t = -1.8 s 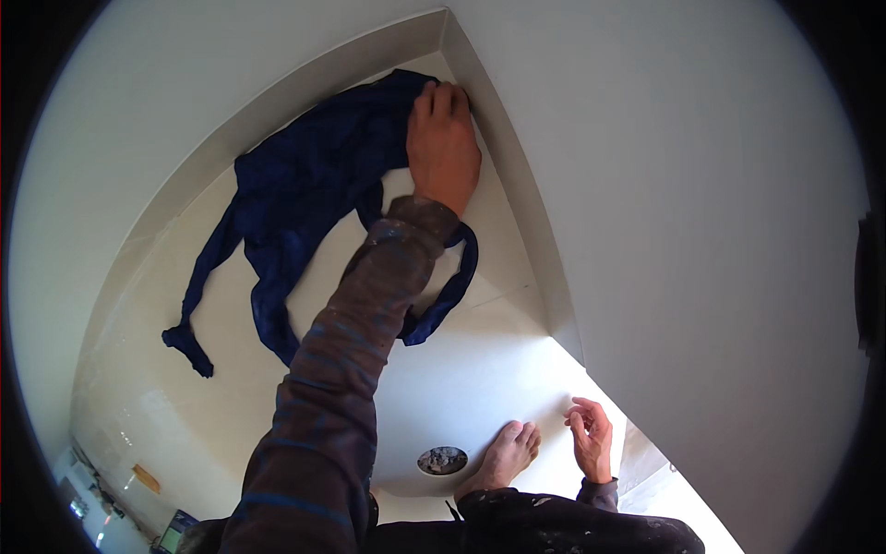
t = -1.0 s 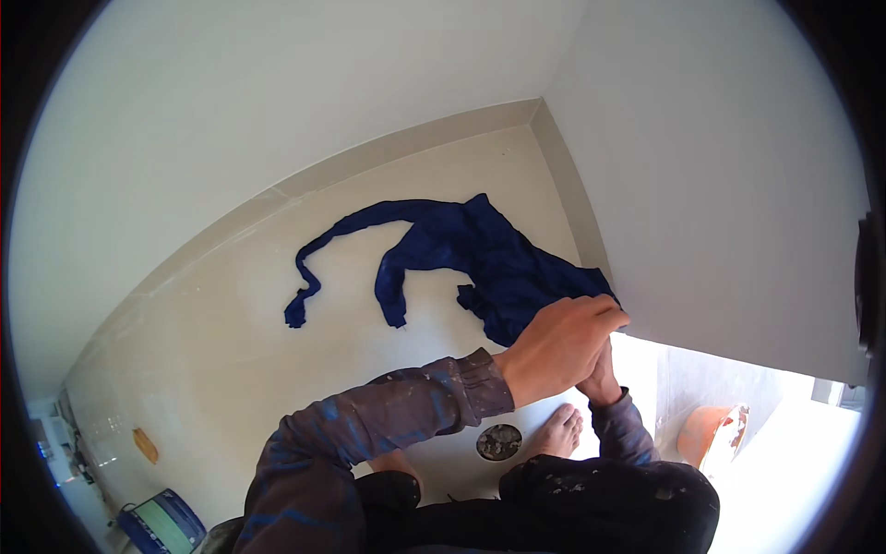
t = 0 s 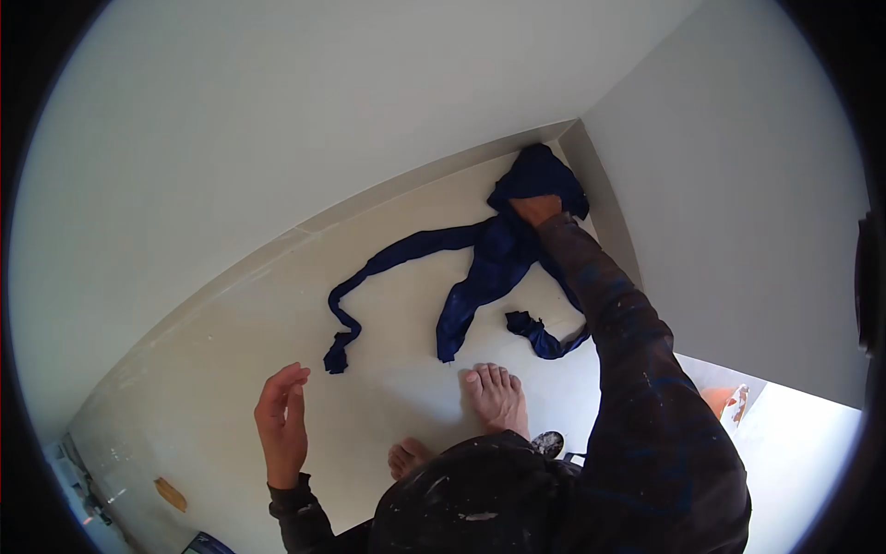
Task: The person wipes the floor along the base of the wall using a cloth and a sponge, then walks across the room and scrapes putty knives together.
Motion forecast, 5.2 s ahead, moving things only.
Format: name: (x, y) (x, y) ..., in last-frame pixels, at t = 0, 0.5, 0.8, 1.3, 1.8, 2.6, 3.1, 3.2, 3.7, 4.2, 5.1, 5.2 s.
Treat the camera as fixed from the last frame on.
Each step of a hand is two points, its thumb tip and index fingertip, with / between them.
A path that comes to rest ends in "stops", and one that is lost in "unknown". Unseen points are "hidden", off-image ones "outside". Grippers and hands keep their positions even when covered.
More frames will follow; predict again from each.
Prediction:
dark blue cloth: (508, 233) (470, 260) (499, 234) (496, 232) (499, 230) (495, 249) (525, 240) (522, 244) (519, 236) (504, 229) (494, 235) (478, 241)
left hand: (306, 385)/(308, 368) (325, 357)/(329, 338) (299, 366)/(300, 346) (311, 353)/(311, 335) (329, 343)/(330, 325) (454, 256)/(472, 230) (519, 179)/(522, 149) (522, 180)/(520, 151) (494, 194)/(486, 179) (433, 231)/(428, 226) (287, 349)/(278, 349) (285, 343)/(277, 348)
right hand: (513, 201)/(518, 195) (466, 213)/(476, 188) (511, 186)/(522, 157) (509, 180)/(516, 157) (522, 165)/(527, 156) (530, 208)/(542, 201) (532, 209)/(545, 195) (531, 211)/(543, 198) (527, 197)/(541, 174) (507, 179)/(526, 156) (504, 178)/(518, 160) (477, 201)/(490, 177)

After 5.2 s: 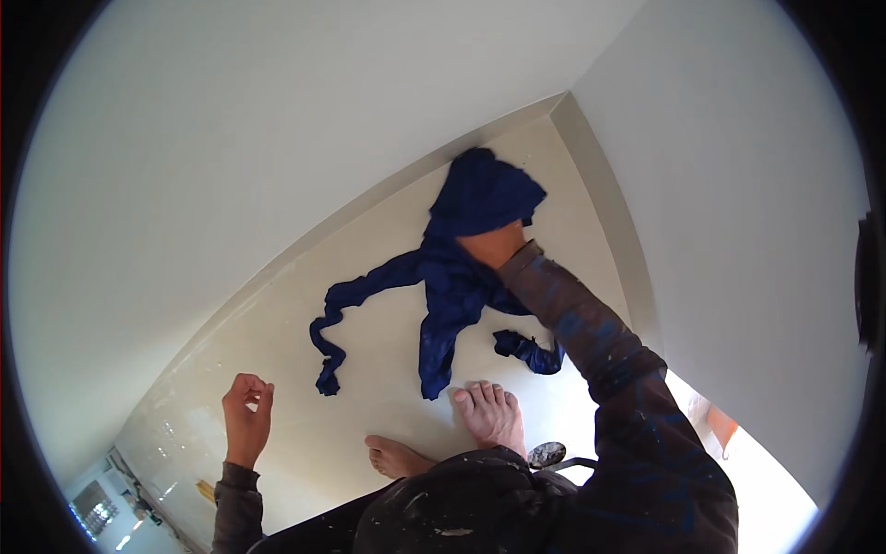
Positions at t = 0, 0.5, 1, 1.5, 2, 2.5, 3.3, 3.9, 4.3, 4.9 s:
dark blue cloth: (451, 260) (434, 280) (417, 291) (396, 295) (326, 341) (389, 292) (424, 263) (459, 270) (466, 277) (489, 258)
left hand: (269, 385)/(263, 391) (248, 373)/(245, 379) (261, 373)/(260, 371) (242, 421)/(244, 417) (239, 421)/(241, 418) (217, 492)/(216, 487) (395, 239)/(407, 217) (439, 199)/(438, 176) (436, 197)/(433, 171) (427, 177)/(423, 161)
right hand: (447, 212)/(459, 181) (428, 219)/(439, 194) (400, 221)/(414, 198) (385, 255)/(360, 234) (307, 321)/(293, 297) (391, 214)/(395, 223) (429, 200)/(442, 182) (472, 241)/(484, 220) (476, 243)/(487, 225) (479, 243)/(490, 229)

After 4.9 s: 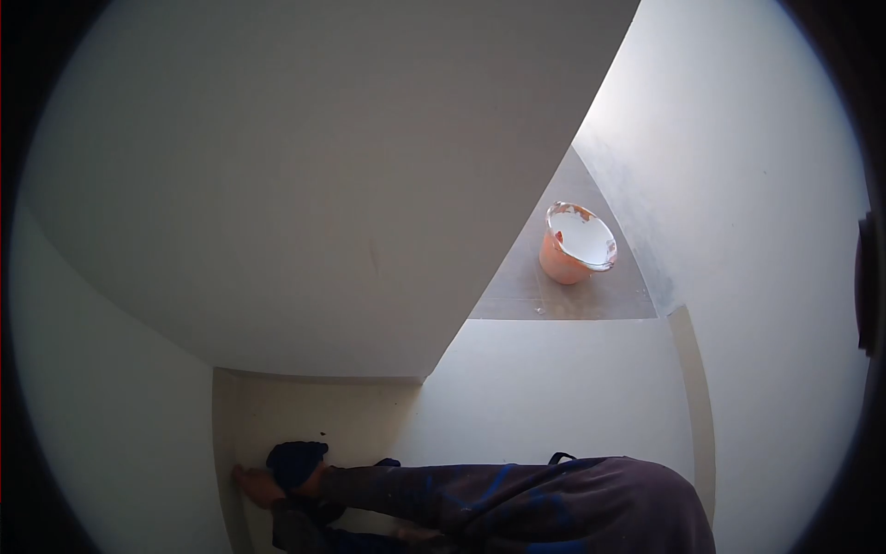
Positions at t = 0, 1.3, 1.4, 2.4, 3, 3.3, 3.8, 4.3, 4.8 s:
dark blue cloth: (295, 474) (293, 476) (293, 477) (290, 507) (285, 473) (285, 472) (285, 476) (285, 483) (284, 475)
left hand: (246, 470)/(237, 465) (243, 467)/(242, 469) (240, 466)/(241, 470) (238, 484)/(238, 488) (230, 472)/(237, 485) (230, 474)/(237, 487) (235, 488)/(236, 492) (235, 471)/(235, 470) (235, 472)/(234, 467)

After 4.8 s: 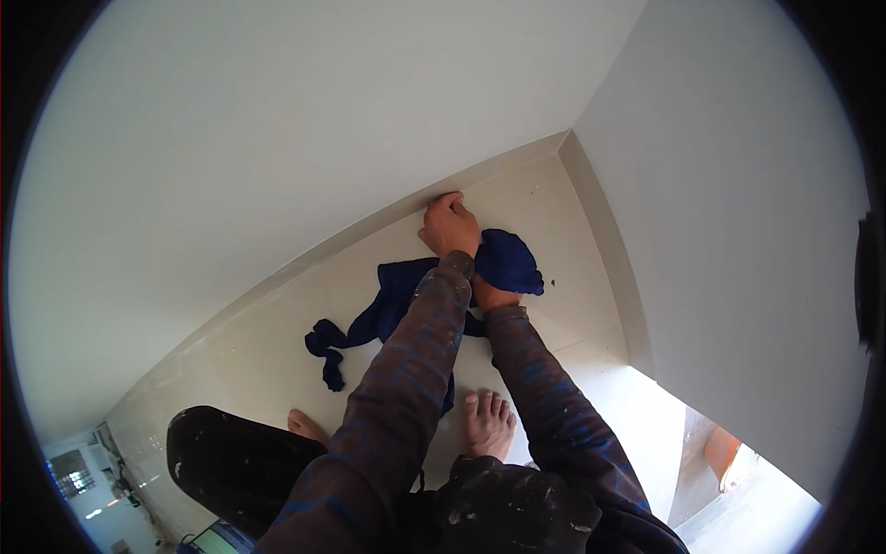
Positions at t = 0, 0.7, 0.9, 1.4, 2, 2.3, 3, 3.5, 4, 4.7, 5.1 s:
dark blue cloth: (491, 263) (469, 279) (480, 260) (491, 290) (497, 289) (493, 288) (503, 309) (521, 334) (521, 332) (516, 306) (518, 306)
left hand: (457, 202)/(460, 197) (464, 231)/(464, 232) (461, 261)/(465, 258) (517, 197)/(523, 192) (524, 188)/(534, 186) (521, 192)/(531, 190) (520, 207)/(530, 205) (539, 287)/(552, 282) (540, 287)/(552, 281) (511, 282)/(514, 274) (502, 291)/(505, 283)
right hand: (478, 251)/(486, 241) (491, 242)/(504, 230) (510, 200)/(525, 195) (506, 279)/(510, 270) (506, 279)/(511, 266) (507, 278)/(513, 266) (505, 315)/(514, 293) (542, 336)/(554, 326) (545, 329)/(557, 317) (547, 293)/(549, 287) (548, 298)/(546, 291)

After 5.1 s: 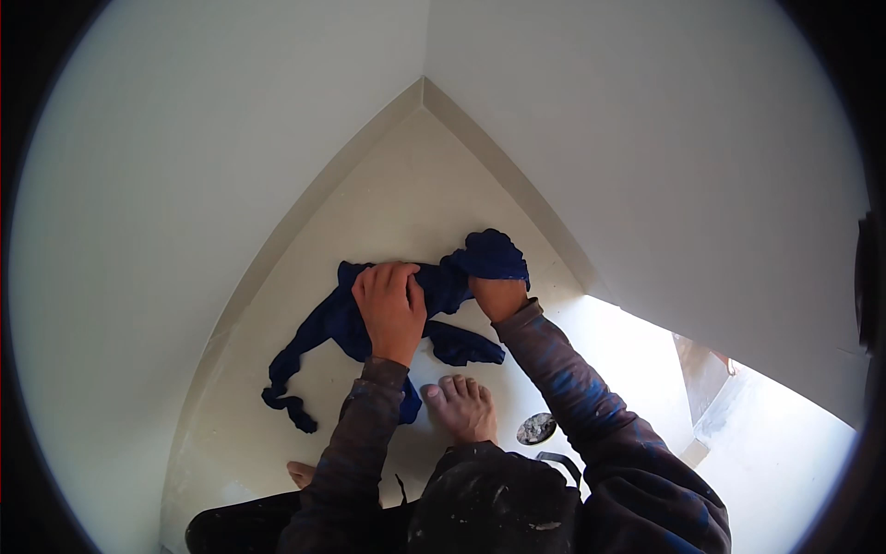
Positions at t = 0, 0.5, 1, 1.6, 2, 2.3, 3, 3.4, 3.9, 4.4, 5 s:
dark blue cloth: (438, 287) (435, 286) (440, 306) (442, 302) (442, 316) (469, 333) (376, 274) (347, 340) (354, 307) (272, 401) (211, 460)
left hand: (413, 279)/(412, 270) (415, 289)/(417, 279) (424, 297)/(421, 282) (423, 299)/(424, 282) (425, 304)/(427, 287) (447, 323)/(455, 307) (380, 312)/(356, 277) (343, 391)/(331, 376) (300, 450)/(301, 438) (231, 514)/(223, 509) (255, 528)/(250, 527)
right hand: (465, 265)/(461, 258) (469, 256)/(467, 249) (461, 277)/(465, 271) (458, 272)/(467, 262) (457, 303)/(453, 297) (506, 343)/(516, 329) (366, 249)/(374, 198) (363, 307)/(365, 268) (327, 269)/(337, 264) (260, 384)/(231, 378) (205, 460)/(195, 459)

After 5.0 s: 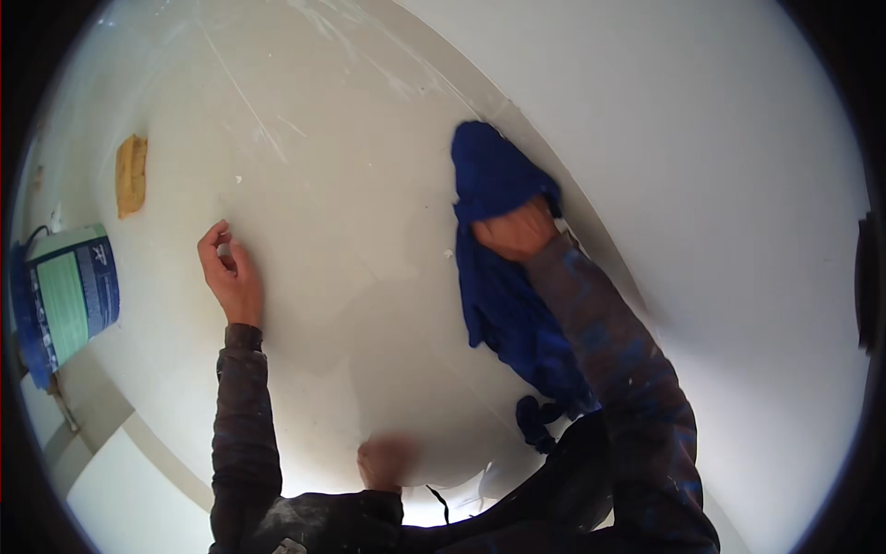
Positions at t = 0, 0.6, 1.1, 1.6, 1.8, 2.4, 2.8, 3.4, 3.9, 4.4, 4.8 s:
dark blue cloth: (498, 263) (471, 276) (495, 349) (452, 390) (446, 377) (466, 154) (545, 266) (526, 232) (583, 436) (602, 416) (598, 425)
right hand: (472, 213)/(465, 172) (479, 246)/(487, 209) (480, 440)/(504, 403) (401, 489)/(391, 465) (414, 420)/(401, 379) (441, 153)/(435, 118) (518, 249)/(518, 218) (455, 185)/(455, 160) (586, 464)/(610, 458) (639, 417)/(657, 415) (635, 416)/(656, 407)

